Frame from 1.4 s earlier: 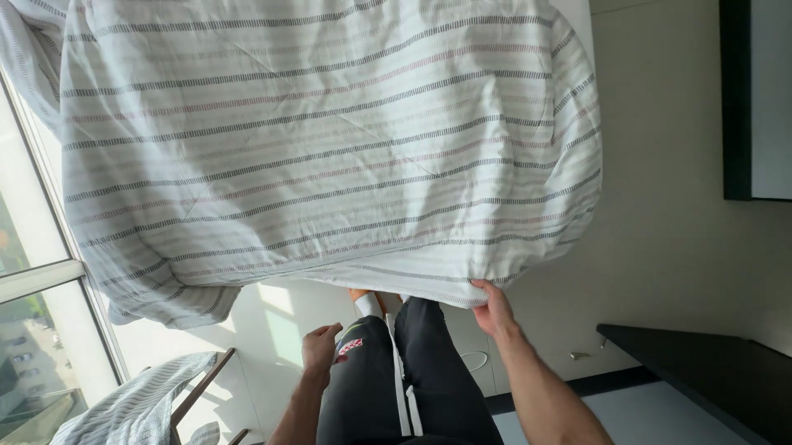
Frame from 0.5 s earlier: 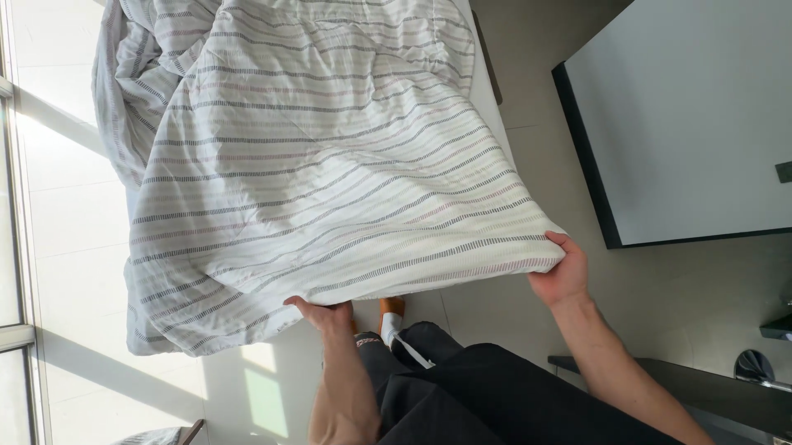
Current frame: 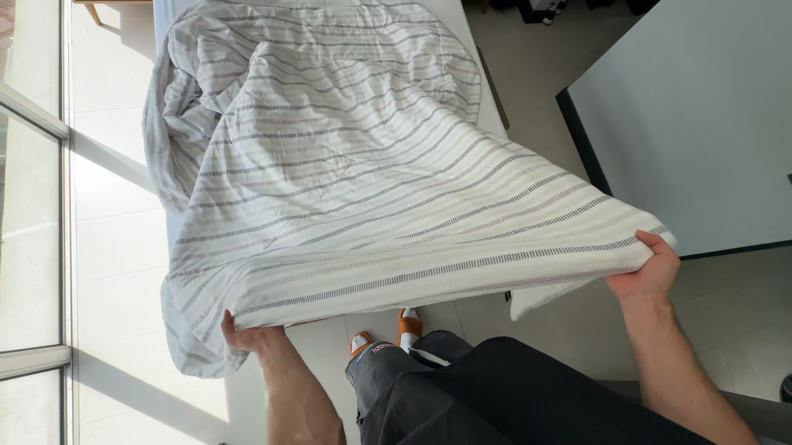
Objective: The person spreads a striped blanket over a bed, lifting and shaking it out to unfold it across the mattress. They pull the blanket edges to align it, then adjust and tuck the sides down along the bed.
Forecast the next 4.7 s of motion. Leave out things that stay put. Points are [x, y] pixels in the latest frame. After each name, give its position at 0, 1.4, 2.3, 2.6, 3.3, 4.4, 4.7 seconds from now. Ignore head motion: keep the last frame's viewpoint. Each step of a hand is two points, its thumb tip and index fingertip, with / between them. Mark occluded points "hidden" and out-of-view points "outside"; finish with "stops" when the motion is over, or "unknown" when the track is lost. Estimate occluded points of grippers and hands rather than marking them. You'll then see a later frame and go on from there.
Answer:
striped white blanket: [346, 167] [356, 138] [334, 71] [317, 74] [346, 135] [360, 114] [350, 131]
left hand: [225, 313]/[232, 295] [205, 349]/[205, 347] [33, 72]/[34, 67] outside [163, 299]/[159, 300] [67, 265]/[63, 267] [95, 294]/[96, 296]
right hand: [641, 234]/[624, 215] [513, 273]/[517, 290] [578, 36]/[563, 34] unknown

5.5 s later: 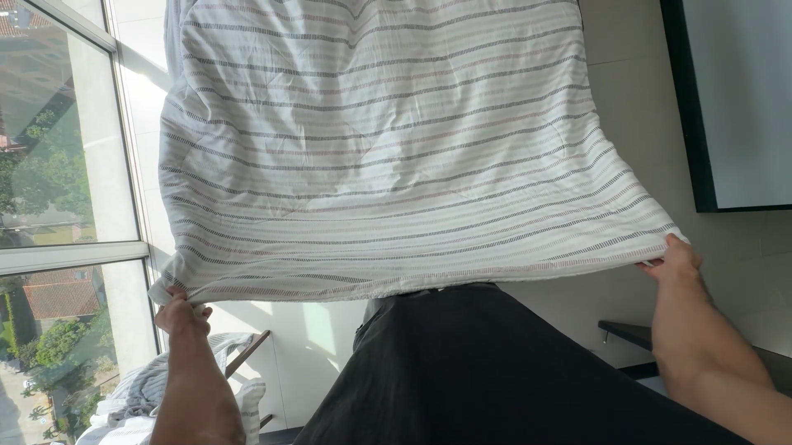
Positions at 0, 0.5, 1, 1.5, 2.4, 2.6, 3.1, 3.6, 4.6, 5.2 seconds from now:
striped white blanket: [390, 142] [373, 93] [379, 133] [384, 151] [392, 133] stops
left hand: [172, 283]/[177, 287] [10, 197]/[18, 186] [120, 254]/[122, 255] [175, 293]/[176, 293] [186, 296]/[196, 302] [192, 287]/[200, 294] [262, 252]/[267, 256] [324, 238]/[321, 237] [507, 158]/[501, 160] [604, 128]/[593, 133]
right hand: [671, 232]/[665, 231] [775, 114]/[763, 97] [680, 180]/[671, 179] [649, 233]/[646, 232] [657, 244]/[653, 251] [651, 244]/[647, 250] [599, 222]/[595, 223] [560, 235]/[553, 234] [640, 254]/[627, 253] [734, 209]/[715, 209]

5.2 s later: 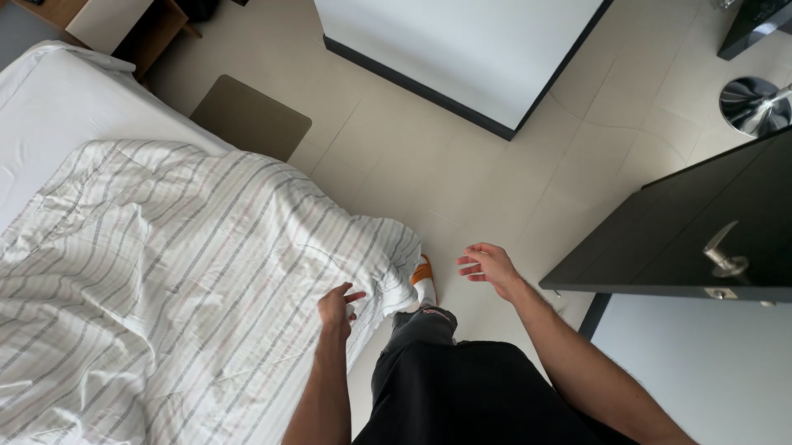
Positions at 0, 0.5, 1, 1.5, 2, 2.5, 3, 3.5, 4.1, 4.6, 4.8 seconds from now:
striped white blanket: [186, 290] [186, 290] [186, 290] [312, 270] [316, 228] [307, 216] [307, 216] [316, 216] [311, 204] [243, 318] [243, 318]
left hand: [347, 285]/[350, 284] [387, 218]/[390, 220] [409, 225]/[412, 228] [409, 219]/[415, 222] [414, 208]/[419, 212] [424, 197]/[429, 201] [427, 208]/[432, 213] [425, 216]/[430, 220] [430, 213]/[435, 217] [427, 186]/[432, 192] [418, 157]/[424, 163]
right hand: [467, 250]/[463, 254] [479, 180]/[477, 186] [465, 182]/[468, 187] [445, 231]/[433, 217] [468, 208]/[462, 207] [464, 201]/[464, 201] [451, 211]/[450, 211] [431, 219]/[429, 210] [468, 205]/[470, 207] [438, 175]/[439, 178] [423, 142]/[427, 147]

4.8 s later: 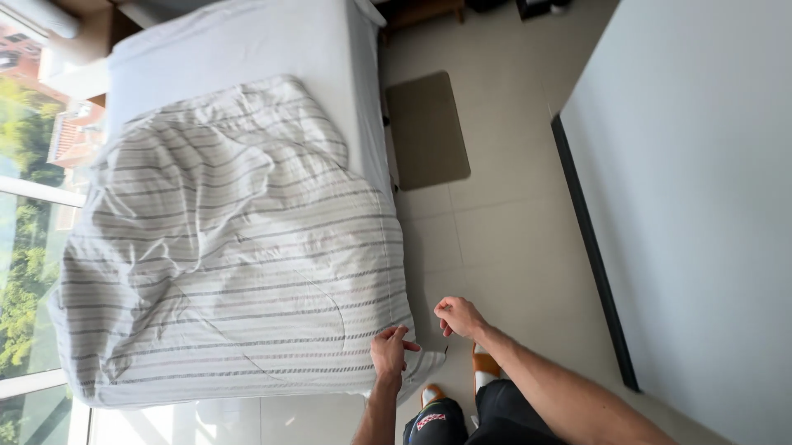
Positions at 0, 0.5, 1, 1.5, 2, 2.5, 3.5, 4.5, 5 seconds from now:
left hand: [402, 326]/[407, 330] [346, 371]/[353, 366] [260, 408]/[273, 398] outside outside outside outside outside [66, 332]/[78, 321]
right hand: [437, 311]/[437, 315] [437, 314]/[437, 319] [339, 338]/[342, 344] [246, 389]/[252, 388] [173, 404]/[180, 403] [97, 380]/[104, 384] outside outside outside/[6, 358]

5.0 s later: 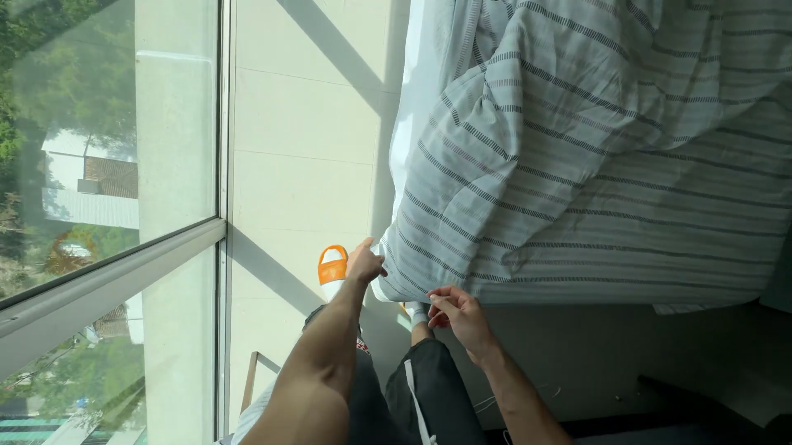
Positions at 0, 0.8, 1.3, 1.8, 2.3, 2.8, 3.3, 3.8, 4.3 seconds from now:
striped white blanket: [606, 136] [609, 134] [606, 134] [617, 146] [634, 154] [632, 154] [613, 140] stops
left hand: [381, 256]/[373, 240] [398, 245]/[389, 224] [434, 299]/[426, 305] [446, 261]/[427, 267] [373, 252]/[366, 258] [288, 253]/[276, 269] [293, 259]/[291, 265] [301, 265]/[300, 271] [356, 262]/[351, 264]
right hand: [436, 296]/[428, 296] [426, 284]/[419, 286] [423, 275]/[433, 264] [507, 300]/[497, 293] [454, 300]/[452, 278] [426, 300]/[419, 295] [436, 289]/[428, 285] [427, 285]/[419, 281] [427, 288]/[420, 283]

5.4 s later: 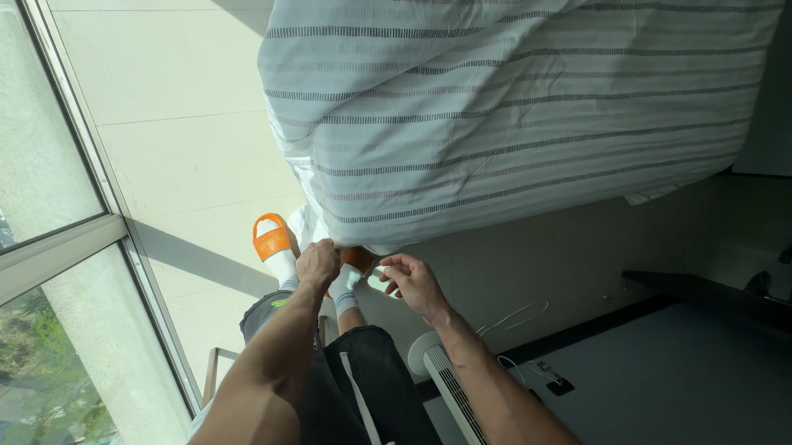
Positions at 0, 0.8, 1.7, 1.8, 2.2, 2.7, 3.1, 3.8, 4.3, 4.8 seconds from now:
striped white blanket: [520, 93] [510, 87] [508, 54] [508, 54] [508, 54] [508, 54] [508, 54] [508, 54] [508, 54] outside
left hand: [338, 254]/[331, 254] [358, 238]/[353, 228] [339, 228]/[332, 234] [342, 223]/[335, 228] [259, 75]/[256, 90] outside outside outside outside outside
right hand: [386, 270]/[380, 268] [397, 274]/[389, 272] [405, 245]/[394, 244] [408, 230]/[396, 228] [395, 144]/[382, 139] [376, 25]/[361, 23] outside outside [449, 14]/[439, 18] [432, 118]/[425, 117]

